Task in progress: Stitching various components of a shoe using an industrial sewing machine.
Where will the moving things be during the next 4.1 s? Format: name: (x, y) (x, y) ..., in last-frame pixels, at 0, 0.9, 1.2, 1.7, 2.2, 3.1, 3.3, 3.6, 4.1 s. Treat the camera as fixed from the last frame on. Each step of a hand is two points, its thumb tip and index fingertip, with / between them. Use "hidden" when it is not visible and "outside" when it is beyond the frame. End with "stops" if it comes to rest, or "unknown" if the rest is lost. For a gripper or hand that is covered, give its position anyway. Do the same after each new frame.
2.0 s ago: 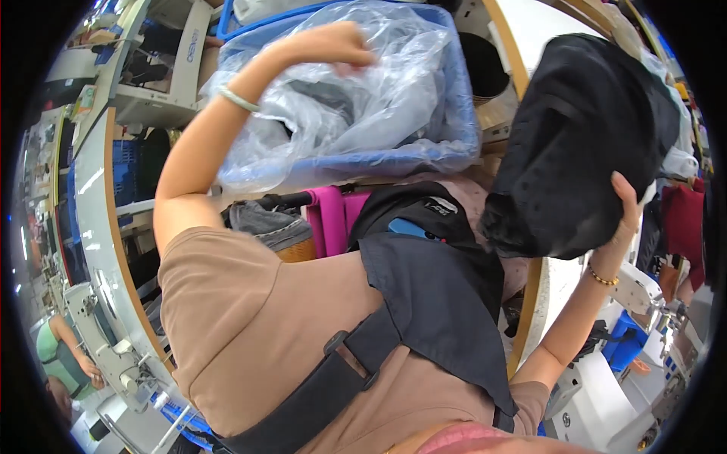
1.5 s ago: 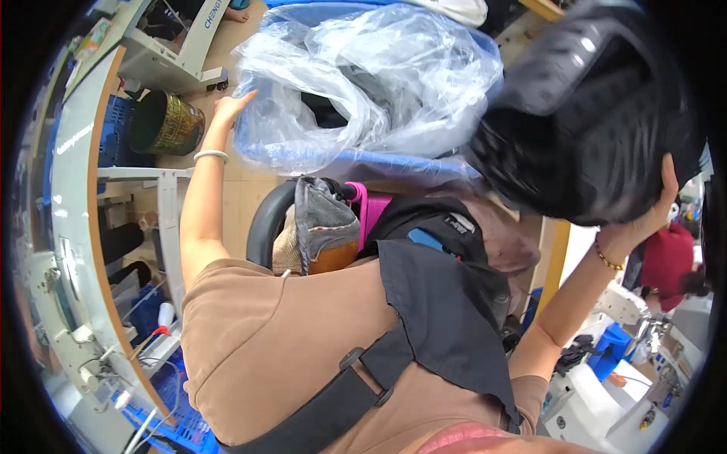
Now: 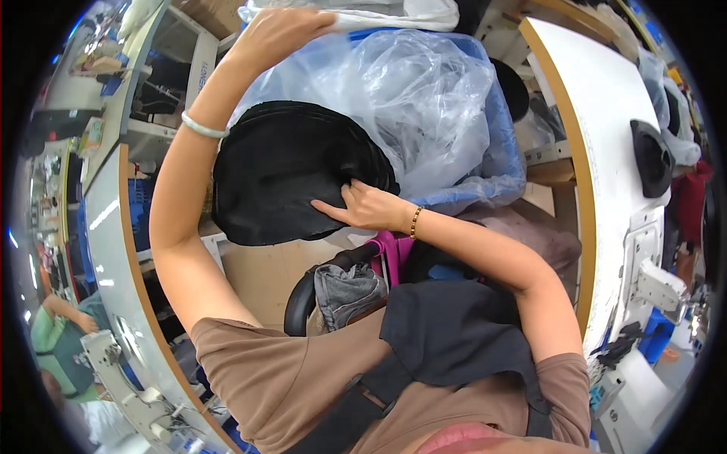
stack of black shoe uppers: (301, 170) (351, 96) (310, 111) (308, 155) hidden hidden hidden hidden hidden
large clear plastic bag: (381, 102) (333, 127) (334, 112) (331, 133) (368, 95) (519, 155) stops
black shoe upper: (651, 157) (651, 157) (651, 157) hidden hidden (657, 165) (659, 164) (654, 163) (681, 184)
left hand: (328, 40)/(310, 31) (192, 29)/(202, 24) (164, 71)/(169, 62) (151, 100)/(146, 97) outside (652, 167)/(651, 144) (657, 154)/(656, 134) (655, 140)/(649, 124) (671, 161)/(665, 157)
right hand: (350, 207)/(315, 201) (352, 175)/(343, 128) (310, 169)/(295, 138) (399, 188)/(400, 185) (463, 142)/(468, 131) (610, 298)/(610, 286) (616, 288)/(615, 276) (617, 256)/(618, 245) (637, 254)/(642, 236)

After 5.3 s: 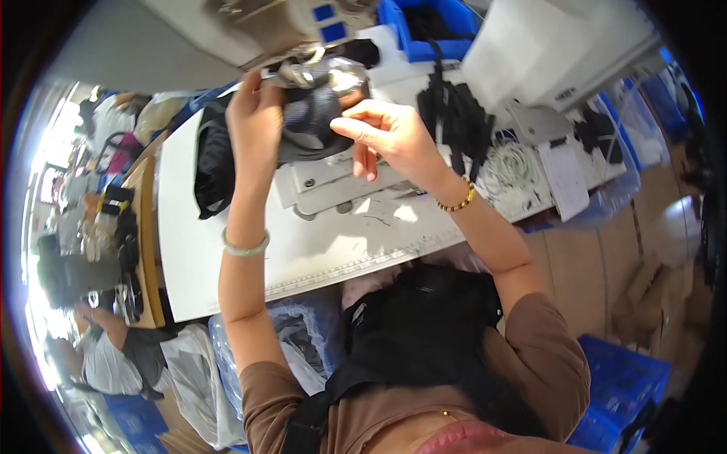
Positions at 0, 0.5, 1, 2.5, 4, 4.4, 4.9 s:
black shoe upper: (309, 119) (305, 116) (302, 132) (302, 132) (301, 132) (303, 139) (306, 136)
short black webbing strap: hidden hidden (402, 124) (378, 168) (316, 106) (322, 101) (321, 98)
left hand: (283, 76)/(288, 68) (300, 147)/(296, 139) (384, 185)/(397, 162) (364, 169)/(372, 167) (302, 104)/(308, 117) (307, 105)/(306, 122) (308, 98)/(307, 114)
right hand: (351, 122)/(348, 126) (430, 125)/(437, 119) (418, 132)/(422, 129) (397, 164)/(390, 130) (352, 137)/(331, 107) (355, 137)/(332, 104) (354, 141)/(331, 101)

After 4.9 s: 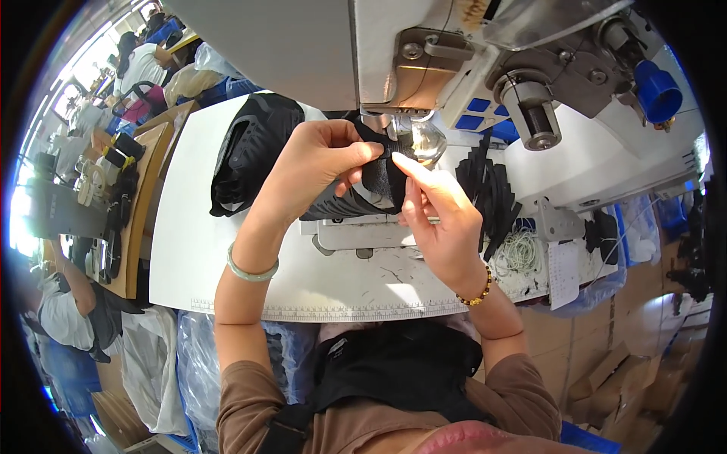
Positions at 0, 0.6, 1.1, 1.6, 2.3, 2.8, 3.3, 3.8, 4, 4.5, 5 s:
black shoe upper: (361, 182) (357, 184) (360, 190) (359, 200) (357, 204) (280, 233) (268, 258) (274, 253) (273, 251) (227, 298) (184, 145)
short black webbing strap: (389, 149) (386, 148) (381, 143) (376, 158) (328, 193) (291, 220) (283, 249) (305, 268) (306, 272) hidden hidden
left hand: (377, 144)/(368, 158) (377, 137)/(378, 141) (372, 125)/(373, 134) (371, 135)/(374, 142) (355, 170)/(348, 176) (256, 314)/(258, 313) (297, 261)/(311, 253) (298, 269)/(301, 256) (293, 271)/(294, 258) (179, 299)/(181, 279) (166, 181)/(166, 171)
right hand: (404, 201)/(400, 157) (402, 194)/(403, 154) (413, 181)/(429, 176) (414, 197)/(431, 190) (403, 219)/(398, 188) (317, 220)/(319, 214) (302, 245)/(298, 227) (338, 287)/(310, 293) (336, 285)/(311, 292) (329, 346)/(308, 332) (448, 219)/(449, 211)

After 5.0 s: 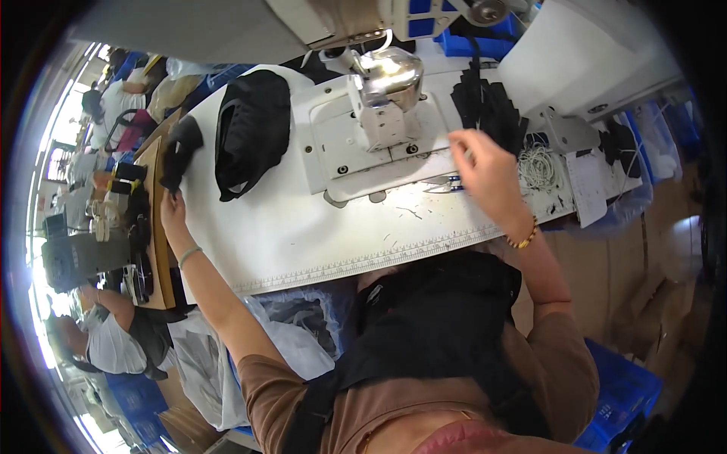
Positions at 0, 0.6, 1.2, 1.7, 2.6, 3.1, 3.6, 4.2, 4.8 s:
black shoe upper: (181, 150) (190, 165) stops
black shoe upper: (252, 131) (251, 125) (193, 166) (335, 135) (356, 118) (347, 121) stops
short black webbing strap: hidden hidden hidden hidden hidden hidden (457, 112) (455, 165) (434, 167)
left hand: (174, 189)/(171, 180) (247, 130)/(221, 132) (168, 179)/(170, 171) (346, 133)/(354, 143) (299, 98)/(299, 98) (379, 169)/(376, 162) (409, 193)/(422, 182) (447, 172)/(462, 144) (422, 162)/(432, 148)
right hand: (456, 147)/(455, 138) (465, 124)/(479, 122) (435, 157)/(443, 134) (376, 170)/(384, 171) (460, 116)/(463, 113) (466, 128)/(475, 122) (467, 127)/(476, 123) (462, 160)/(463, 153) (444, 152)/(458, 139)

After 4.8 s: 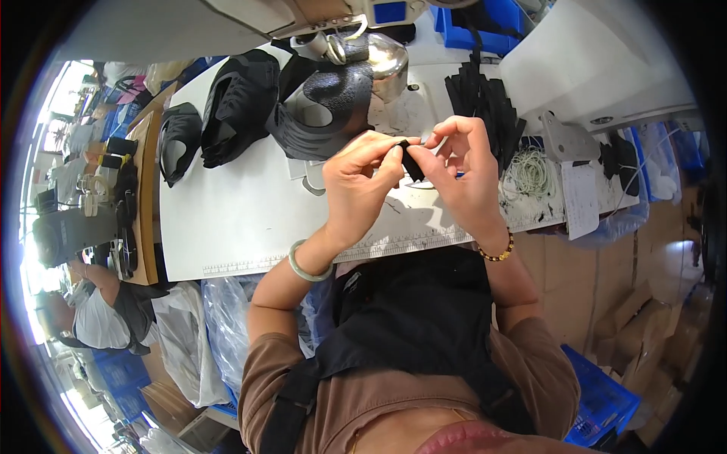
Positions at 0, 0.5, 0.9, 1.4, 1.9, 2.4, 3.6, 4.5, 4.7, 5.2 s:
black shoe upper: (320, 108) (320, 108) (320, 108) (320, 108) (329, 128) (326, 123) (325, 119) (327, 121) (323, 135) (326, 138)
short black webbing strap: (411, 161) (410, 167) (412, 163) (384, 152) (349, 81) (347, 77) (347, 70) (348, 71) (334, 74) (356, 78)
left hand: (400, 155)/(411, 141) (400, 174)/(405, 168) (385, 167)/(393, 171) (362, 160)/(361, 162) (324, 83)/(324, 93) (331, 81)/(325, 95) (334, 68)/(340, 73) (331, 56)/(336, 62) (326, 47)/(332, 59) (343, 63)/(353, 66)
right hand: (422, 147)/(439, 134) (427, 165)/(418, 140) (414, 182)/(412, 151) (398, 182)/(402, 136) (372, 108)/(393, 97) (374, 116)/(359, 83) (372, 112)/(363, 76) (376, 104)/(398, 85) (379, 98)/(399, 86) (396, 100)/(415, 90)

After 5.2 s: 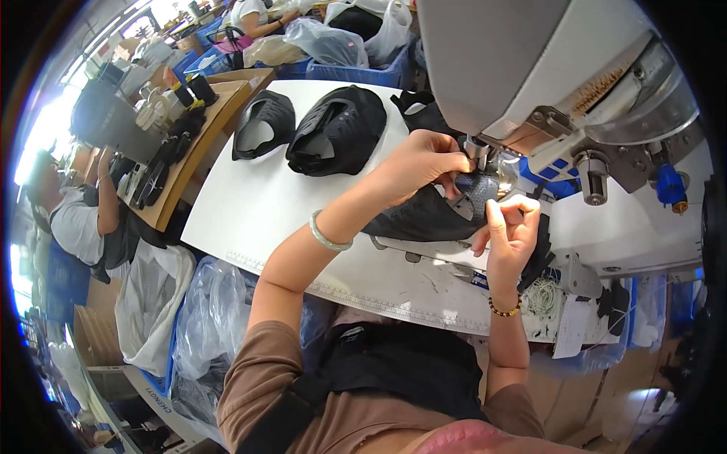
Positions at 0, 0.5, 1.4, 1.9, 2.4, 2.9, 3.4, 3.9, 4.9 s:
black shoe upper: (432, 210) (432, 207) (338, 226) (347, 230) (331, 233) (264, 125) (278, 109) stops
black shoe upper: (337, 131) (337, 131) (337, 131) (337, 131) (337, 131) (337, 131) (337, 131) (337, 131) (338, 184)
short black webbing strap: (469, 176) (466, 171) (357, 194) (382, 231) (394, 252) hidden hidden hidden hidden
left hand: (468, 161)/(470, 165) (467, 154)/(466, 162) (352, 218)/(367, 213) (366, 227)/(372, 218) (375, 255)/(383, 240) (224, 131)/(225, 114) (251, 138)/(261, 113) (333, 112)/(326, 105) (329, 198)/(330, 189)
right hand: (490, 207)/(505, 206) (503, 205)/(511, 203) (381, 203)/(387, 196) (408, 252)/(382, 241) (390, 250)/(399, 240) (379, 274)/(374, 261) (386, 263)/(388, 255) (389, 252)/(396, 250) (389, 275)/(386, 236)

